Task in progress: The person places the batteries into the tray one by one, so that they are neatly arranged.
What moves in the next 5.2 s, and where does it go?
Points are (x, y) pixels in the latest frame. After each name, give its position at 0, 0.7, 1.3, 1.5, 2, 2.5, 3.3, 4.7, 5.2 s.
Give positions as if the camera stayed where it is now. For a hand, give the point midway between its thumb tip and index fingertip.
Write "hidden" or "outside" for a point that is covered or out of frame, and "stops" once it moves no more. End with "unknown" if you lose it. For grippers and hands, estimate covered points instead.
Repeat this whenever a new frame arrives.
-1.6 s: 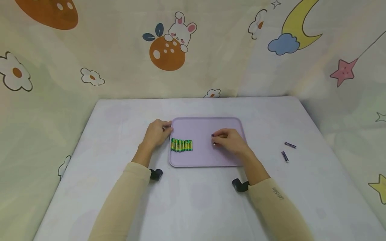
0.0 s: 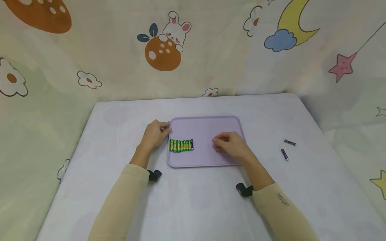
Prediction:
small purple battery: (289, 142) (289, 142) (289, 142) (289, 142) (289, 142) (288, 140) (261, 135) (199, 143) (195, 146)
right hand: (215, 141) (246, 136) (277, 136) (286, 136) (294, 142) (291, 143) (264, 133) (200, 143) (202, 142)

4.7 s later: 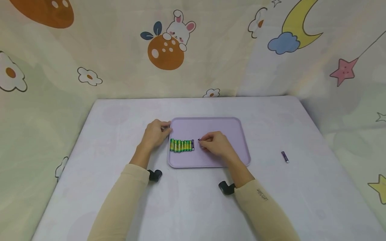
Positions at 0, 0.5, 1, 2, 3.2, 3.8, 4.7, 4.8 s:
small purple battery: (285, 157) (285, 157) (285, 157) hidden (286, 157) (282, 155) (243, 145) (239, 144)
right hand: (201, 143) (203, 143) (215, 144) (257, 143) (289, 155) (285, 155) (246, 145) (241, 144)

